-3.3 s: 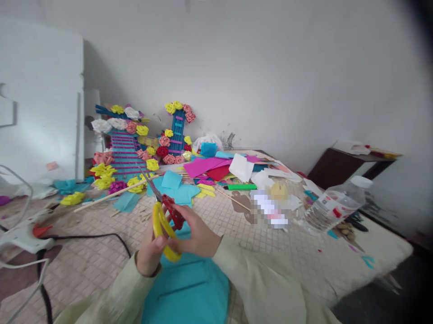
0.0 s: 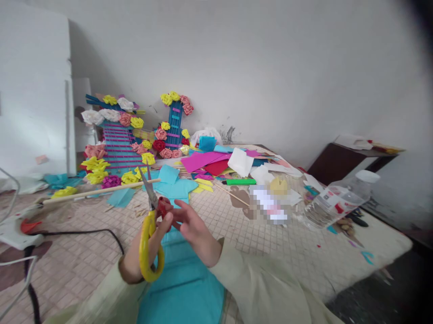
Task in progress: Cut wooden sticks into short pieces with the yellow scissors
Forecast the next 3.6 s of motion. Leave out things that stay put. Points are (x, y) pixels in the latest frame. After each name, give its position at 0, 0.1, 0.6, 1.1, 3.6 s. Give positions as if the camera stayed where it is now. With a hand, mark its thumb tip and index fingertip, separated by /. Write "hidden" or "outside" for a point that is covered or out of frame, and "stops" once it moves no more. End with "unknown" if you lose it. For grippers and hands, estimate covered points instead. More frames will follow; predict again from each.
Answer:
yellow and red scissors: (153, 221) (148, 221) (150, 220) (164, 226) (198, 214)
long wooden stick: (103, 191) (99, 189) (101, 191) (127, 193) hidden
left hand: (171, 216)/(168, 211) (166, 211)/(166, 206) (165, 211)/(167, 207) (181, 231)/(182, 211) (184, 192)/(186, 187)
right hand: (178, 233)/(171, 201) (189, 216)/(175, 200) (178, 225)/(171, 209) (162, 261)/(169, 210) (182, 222)/(185, 210)

